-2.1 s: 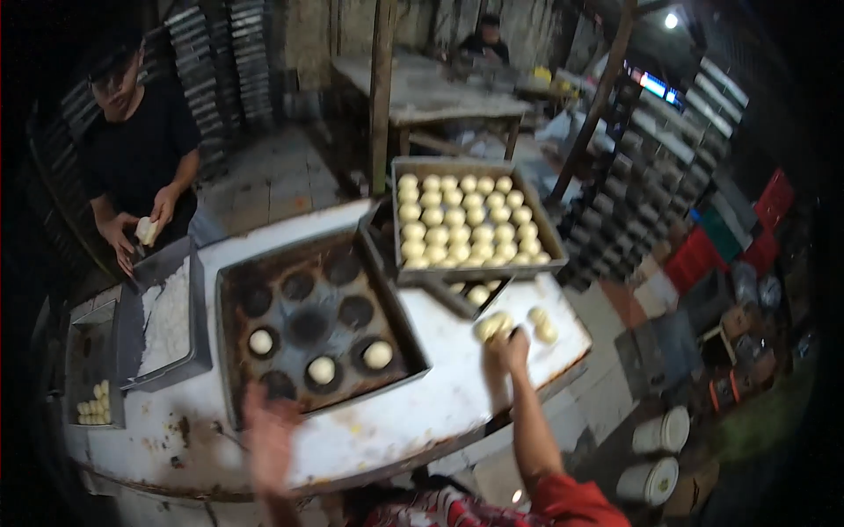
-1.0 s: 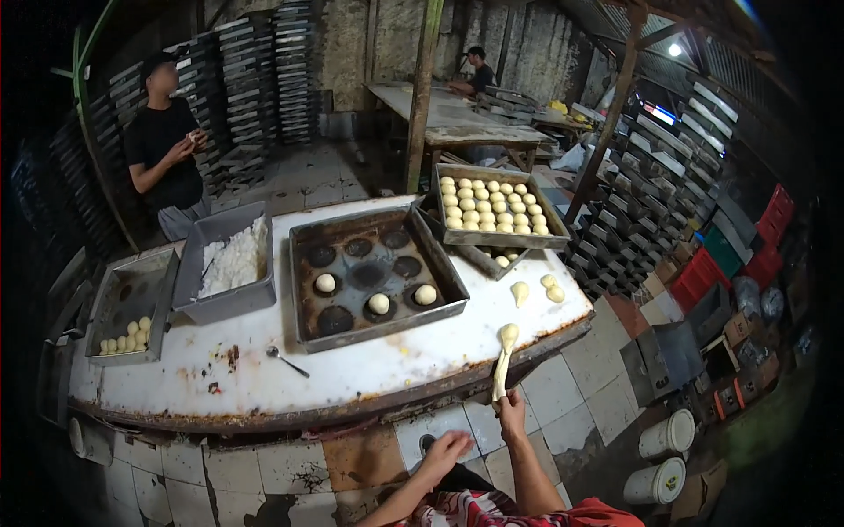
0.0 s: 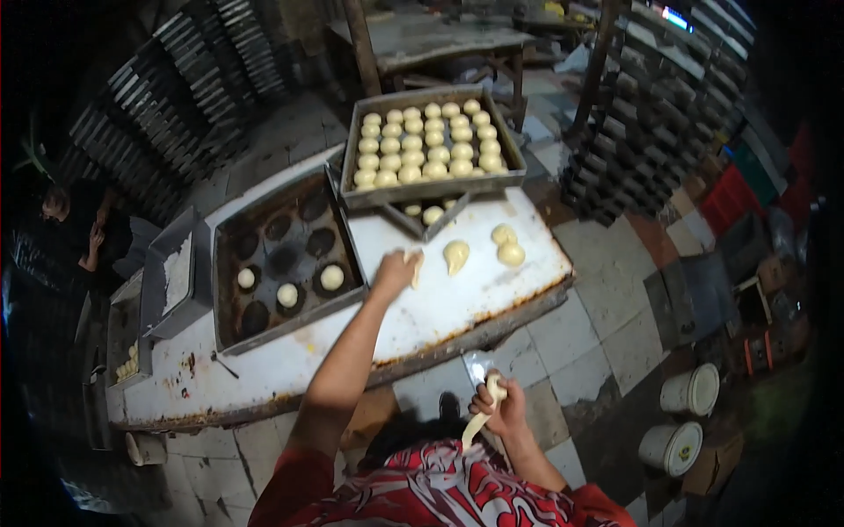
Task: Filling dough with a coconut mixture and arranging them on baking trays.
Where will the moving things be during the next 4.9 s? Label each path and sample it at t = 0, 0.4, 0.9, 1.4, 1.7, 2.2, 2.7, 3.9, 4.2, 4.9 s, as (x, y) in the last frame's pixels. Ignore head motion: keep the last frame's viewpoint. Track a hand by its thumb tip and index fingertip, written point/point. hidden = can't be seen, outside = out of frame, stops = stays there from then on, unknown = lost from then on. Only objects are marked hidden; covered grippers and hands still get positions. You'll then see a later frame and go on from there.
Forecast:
metal spoon: (223, 364) (223, 364) (223, 364) (223, 364) (226, 361) (196, 352) (175, 306) (204, 335) (215, 344) (219, 350)
pale yellow dough piece: (492, 394) (390, 400) (281, 483) (220, 440) (219, 421) (190, 385) (165, 381) (145, 281) (181, 361) (275, 416)
left hand: (420, 259)/(405, 257) (362, 389)/(388, 386) (275, 483)/(276, 478) (215, 438)/(219, 429) (210, 421)/(219, 413) (196, 392)/(199, 378) (163, 389)/(176, 377) (150, 275)/(144, 280) (188, 360)/(177, 347) (272, 399)/(285, 398)
right hand: (501, 379)/(493, 381) (382, 443)/(373, 429) (275, 483)/(275, 461) (218, 413)/(224, 425) (235, 373)/(237, 363) (198, 370)/(202, 367) (172, 301)/(173, 300) (202, 336)/(194, 318) (210, 371)/(204, 355) (279, 422)/(284, 409)

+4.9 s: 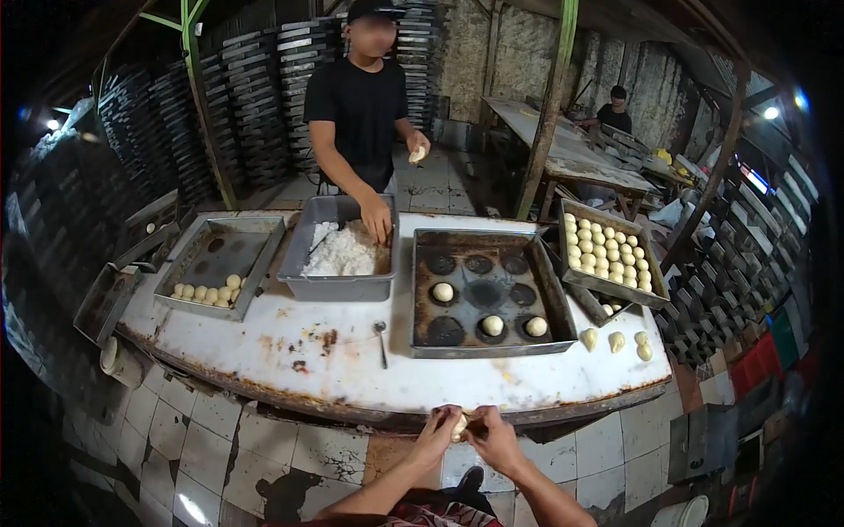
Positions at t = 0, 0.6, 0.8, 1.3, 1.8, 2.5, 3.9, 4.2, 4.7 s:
metal spoon: (381, 343) (381, 343) (381, 343) (381, 343) (381, 343) (381, 343) (384, 338) (387, 334) (353, 255)
pale yellow dough piece: (459, 426) (571, 378) (572, 380) (572, 384) (573, 390) (435, 324) stops
pale yellow dough piece: (589, 339) (589, 339) (589, 339) (589, 339) (589, 339) hidden (369, 470) (349, 424) (358, 340)
left hand: (455, 409)/(462, 411) (573, 383)/(570, 362) (537, 406)/(530, 394) (533, 418)/(530, 414) (481, 410)/(483, 406) (445, 399)/(446, 380) (370, 475)/(364, 463) (347, 423)/(347, 415) (325, 331)/(336, 317)
right hand: (466, 431)/(476, 420) (585, 365)/(578, 368) (553, 403)/(552, 398) (558, 363)/(559, 364) (566, 391)/(567, 381) (562, 308)/(561, 307) (383, 363)/(391, 358) (387, 349)/(393, 345) (366, 259)/(362, 254)

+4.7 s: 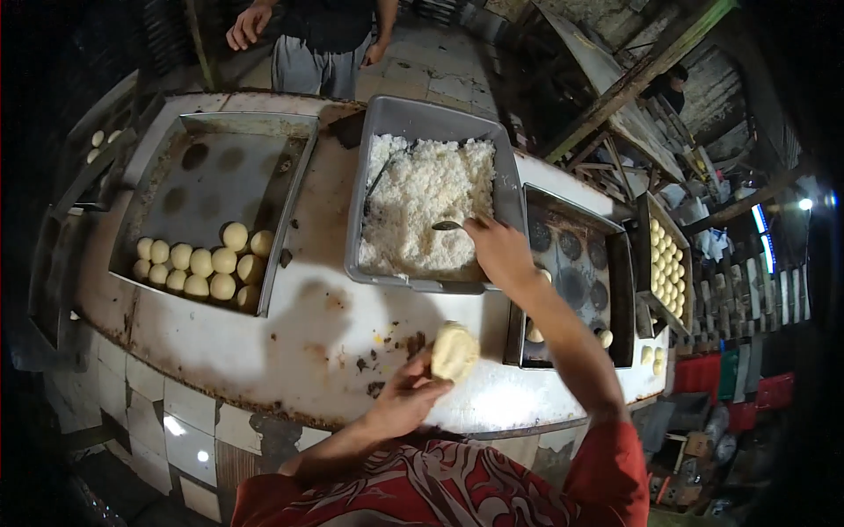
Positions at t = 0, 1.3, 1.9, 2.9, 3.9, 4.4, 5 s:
metal spoon: (456, 227) (448, 353) (481, 366) stops
pale yellow dough piece: (454, 352) (395, 234) (467, 460) hidden hidden hidden (587, 294)
pale yellow dough piece: (646, 354) (646, 354) (646, 354) (646, 354) (646, 354) (646, 354) (650, 322)
left hand: (448, 383)/(452, 349) (407, 243)/(409, 234) (472, 460)/(474, 441) (610, 386)/(619, 371) (589, 423)/(589, 416) (586, 409)/(590, 400) (632, 389)/(634, 378)
right hand: (480, 241)/(471, 228) (467, 372)/(465, 353) (490, 471)/(491, 456) (613, 375)/(610, 369) (619, 391)/(622, 380) (566, 286)/(571, 272) (635, 336)/(649, 322)

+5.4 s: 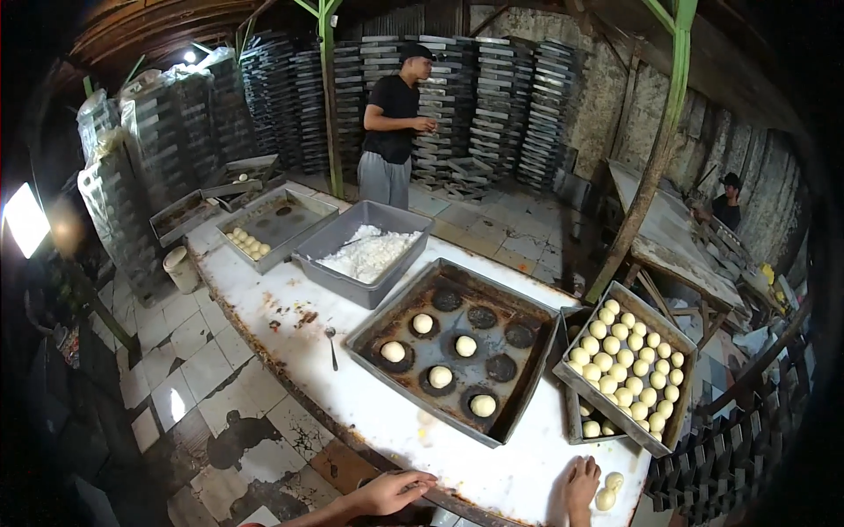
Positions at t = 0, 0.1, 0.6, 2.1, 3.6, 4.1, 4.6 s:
metal spoon: (332, 348) (332, 348) (332, 348) (365, 253) (339, 338) (339, 349) (339, 349)
pale yellow dough piece: (579, 460) (577, 469) (277, 464) (277, 303) (274, 282) (299, 395) (485, 489)
left hand: (428, 488)/(437, 481) (426, 486)/(434, 477) (288, 467)/(302, 465) (263, 314)/(287, 308) (280, 287)/(288, 281) (310, 398)/(320, 389) (494, 473)/(500, 474)
right hand: (573, 470)/(584, 458) (581, 466)/(589, 460) (288, 503)/(291, 495) (369, 254)/(372, 254) (333, 357)/(341, 349) (292, 412)/(297, 406) (480, 499)/(487, 492)

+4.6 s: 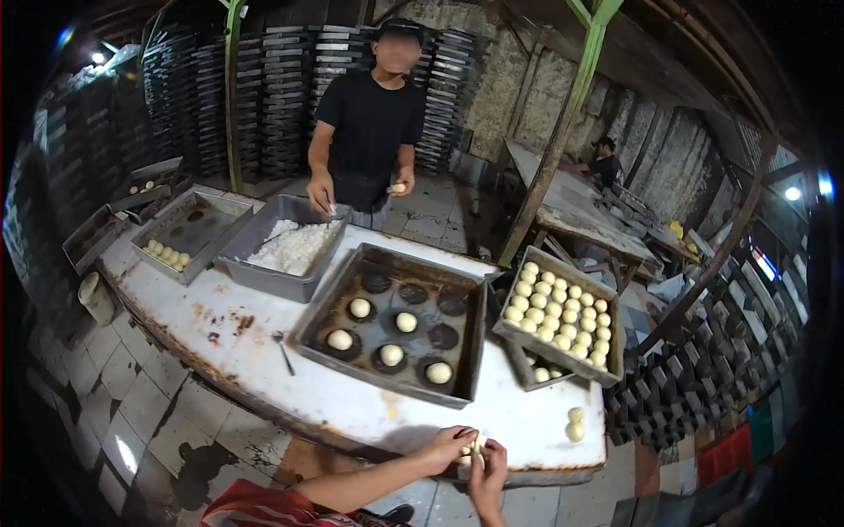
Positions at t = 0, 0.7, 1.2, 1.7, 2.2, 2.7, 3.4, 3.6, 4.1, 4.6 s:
metal spoon: (283, 352) (283, 352) (283, 352) (283, 352) (283, 352) (283, 352) (283, 352) (283, 352) (278, 350) (277, 261)
pale yellow dough piece: (471, 448) hidden hidden (462, 321) (446, 332) stops
pale yellow dough piece: (575, 431) (575, 431) (575, 431) (575, 431) (575, 431) (568, 438) (280, 489) (278, 461) (252, 405) (246, 325)
left hand: (472, 432)/(476, 432) (430, 452)/(418, 426) (416, 452)/(425, 441) (366, 414)/(378, 403) (413, 415)/(418, 403) (504, 476)/(510, 459) (295, 495)/(297, 485) (267, 464)/(276, 452) (254, 406)/(260, 403) (241, 330)/(252, 328)
right hand: (469, 459)/(473, 450) (516, 421)/(518, 418) (525, 456)/(536, 448) (462, 330)/(466, 321) (542, 403)/(550, 396) (560, 440)/(569, 436) (295, 469)/(290, 473) (282, 396)/(285, 402) (286, 361)/(290, 359) (289, 259)/(289, 261)

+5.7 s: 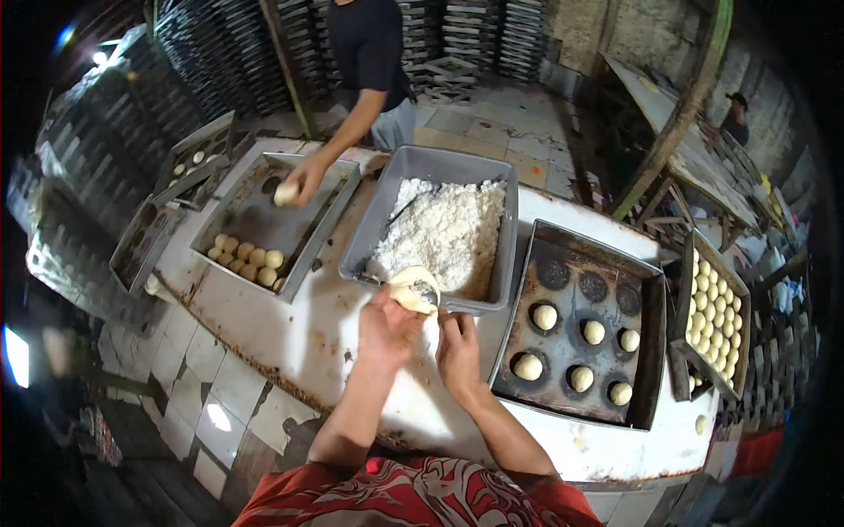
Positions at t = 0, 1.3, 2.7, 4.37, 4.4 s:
metal spoon: (431, 298) (438, 377) stops
pale yellow dough piece: (413, 289) (532, 495) hidden (612, 310) (612, 310)
pale yellow dough piece: (700, 424) (700, 424) (700, 424) (657, 441) (644, 452)
left hand: (386, 287)/(408, 276) (534, 488)/(537, 478) (591, 479)/(598, 465) (608, 486)/(614, 481) (600, 485)/(610, 482)
right hand: (454, 333)/(447, 311) (541, 499)/(547, 495) (647, 438)/(649, 436) (663, 440)/(665, 439) (648, 455)/(651, 453)

